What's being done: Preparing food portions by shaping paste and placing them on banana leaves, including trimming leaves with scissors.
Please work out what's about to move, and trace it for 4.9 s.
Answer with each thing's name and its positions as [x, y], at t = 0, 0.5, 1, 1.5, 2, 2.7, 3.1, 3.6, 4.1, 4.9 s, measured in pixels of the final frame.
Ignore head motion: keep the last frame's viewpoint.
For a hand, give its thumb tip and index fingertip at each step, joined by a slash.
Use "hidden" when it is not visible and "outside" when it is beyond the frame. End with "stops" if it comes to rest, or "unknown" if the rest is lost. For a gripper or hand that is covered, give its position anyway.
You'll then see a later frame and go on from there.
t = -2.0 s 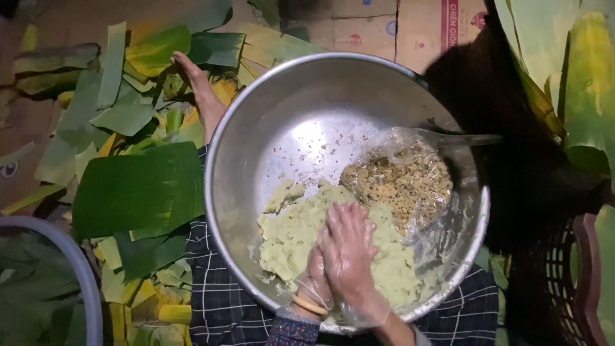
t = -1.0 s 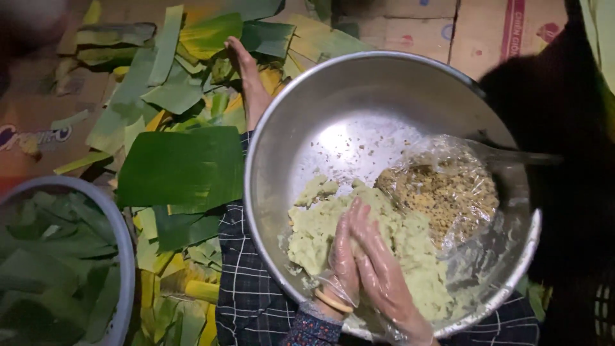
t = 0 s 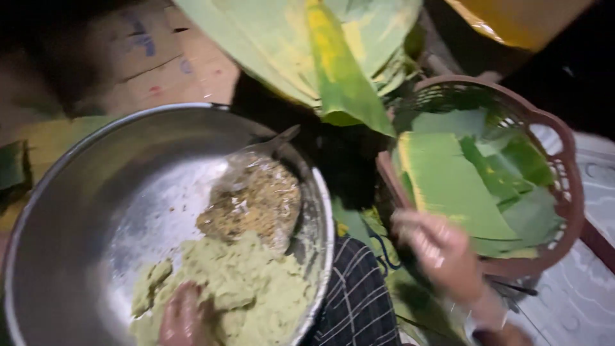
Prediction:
yellow-edged banana leaf piece: [450, 185] [467, 176] [385, 237] [341, 287] [291, 314] [304, 307] [327, 308] [344, 314] outside [144, 247]
dark-handled scissors: [382, 248] [382, 248] hidden hidden hidden hidden hidden [419, 317] [428, 332] hidden
right hand: [405, 232]/[393, 218] [436, 196]/[427, 167] [436, 215]/[415, 203] [359, 256]/[351, 239] [384, 245]/[376, 241] [381, 257]/[371, 241] [388, 262]/[393, 252] outside/[424, 312] [449, 343]/[438, 329] [315, 298]/[303, 281]

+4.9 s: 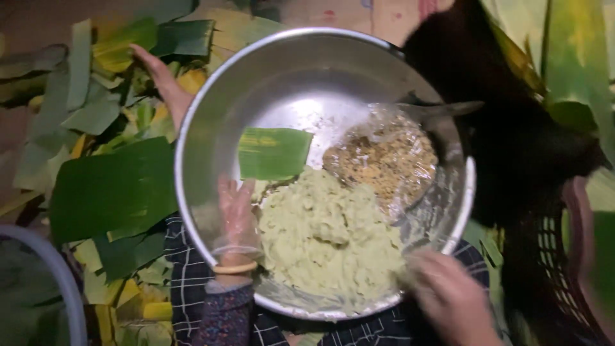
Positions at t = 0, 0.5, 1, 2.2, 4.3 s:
yellow-edged banana leaf piece: [274, 154] [274, 154] [274, 154] [289, 157] [264, 193]
pale green paste portion: [330, 231] [354, 197] hidden [342, 277] [320, 224]
left hand: [252, 181]/[223, 173] [235, 191]/[234, 178] [292, 210]/[280, 194] [286, 165]/[272, 129] [259, 208]/[270, 205]
right hand: [411, 283]/[407, 260] [339, 212]/[329, 188] [255, 208]/[242, 225] [337, 251]/[329, 254] [304, 236]/[322, 187]

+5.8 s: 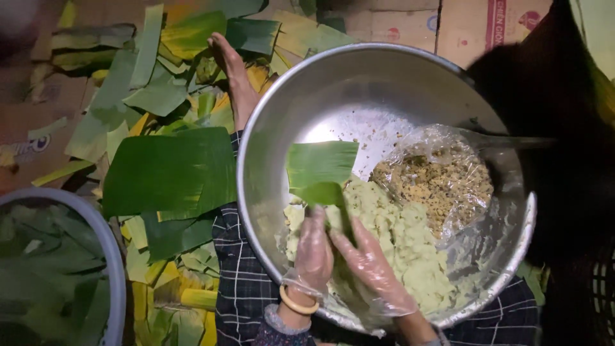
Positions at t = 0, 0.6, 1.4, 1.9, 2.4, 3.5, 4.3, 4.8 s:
yellow-edged banana leaf piece: [327, 204] [315, 224] [63, 283] hidden hidden hidden hidden hidden
pale green paste portion: hidden hidden hidden hidden hidden [360, 228] [332, 230] [351, 246]
left hand: [315, 206]/[343, 205] [309, 208]/[327, 221] [58, 301]/[73, 301] [252, 221]/[220, 198] [294, 196]/[285, 186] [335, 200]/[351, 194] [348, 214]/[357, 206] [356, 219]/[367, 211]
right hand: [322, 256]/[314, 225] [333, 242]/[324, 225] [262, 326]/[269, 327] [325, 221]/[323, 188] [326, 252]/[337, 243] [354, 207]/[343, 221] [344, 223]/[336, 216] [357, 233]/[351, 232]

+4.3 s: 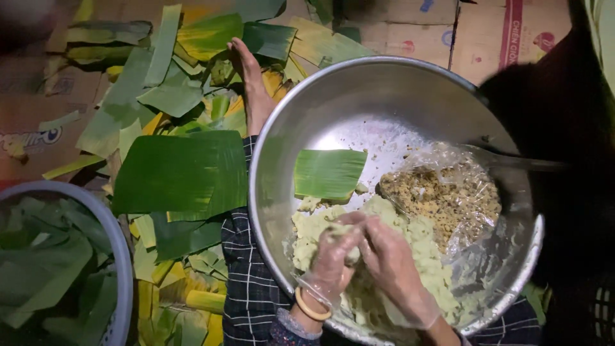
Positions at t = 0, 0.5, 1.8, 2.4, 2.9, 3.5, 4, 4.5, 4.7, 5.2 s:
green banana leaf piece: [330, 174] [330, 174] [330, 174] [330, 174] [330, 174] [330, 174] [330, 174] [330, 174] [330, 174] [342, 170]
pale green paste portion: [344, 242] [361, 259] [356, 247] [348, 227] [356, 232] [358, 234] [342, 239] [370, 247] [395, 256] [379, 287]
left hand: [361, 228]/[370, 219] [368, 232]/[378, 225] [353, 219]/[358, 213] [353, 226]/[358, 201] [342, 231]/[353, 196] [352, 213]/[354, 206] [346, 214]/[336, 205] [372, 252]/[368, 221] [391, 237]/[382, 195] [333, 170]/[320, 164]
right hand: [356, 236]/[348, 228] [367, 246]/[362, 244] [426, 198]/[413, 185] [352, 235]/[343, 225] [362, 232]/[360, 201] [353, 249]/[351, 241] [348, 249]/[343, 243] [355, 266]/[370, 222] [396, 249]/[394, 228] [377, 264]/[369, 269]

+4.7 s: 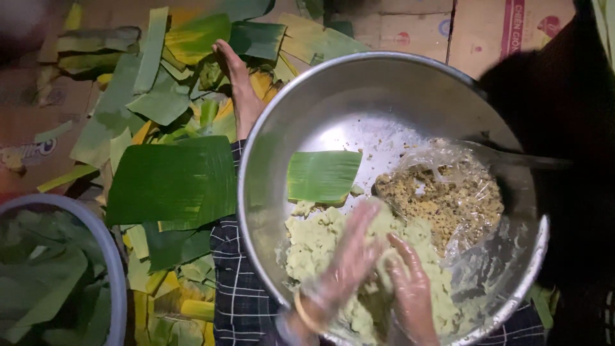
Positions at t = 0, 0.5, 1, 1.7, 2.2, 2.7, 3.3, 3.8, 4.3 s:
green banana leaf piece: [323, 177] [332, 175] [343, 233] [320, 214] [332, 225] [344, 243] [362, 246] [327, 230] [307, 228]
pale green paste portion: [386, 264] [372, 296] [366, 248] [345, 239] [332, 234] [339, 240] [347, 249] hidden hidden
left hand: [379, 247]/[369, 203] [324, 174]/[312, 168] [345, 247]/[372, 229] [330, 228]/[321, 218] [309, 219]/[346, 210] [317, 222]/[338, 232] [330, 223]/[367, 226] [330, 225]/[325, 220] [315, 224]/[310, 231]
right hand: [386, 258]/[385, 234] [370, 272]/[361, 277] [374, 236]/[368, 208] [327, 249]/[330, 208] [349, 251]/[347, 248] [350, 255]/[342, 230] [387, 217]/[380, 208] [340, 268]/[343, 222] [323, 257]/[320, 238]

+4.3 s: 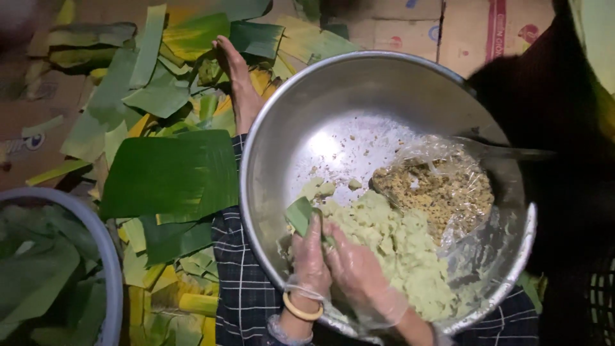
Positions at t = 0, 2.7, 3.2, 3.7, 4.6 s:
green banana leaf piece: [307, 221] [357, 263] [359, 268] [455, 326] [422, 298]
left hand: [317, 217]/[310, 225] [378, 247]/[373, 237] [380, 253]/[375, 252] [484, 335]/[477, 328] [412, 251]/[420, 266]

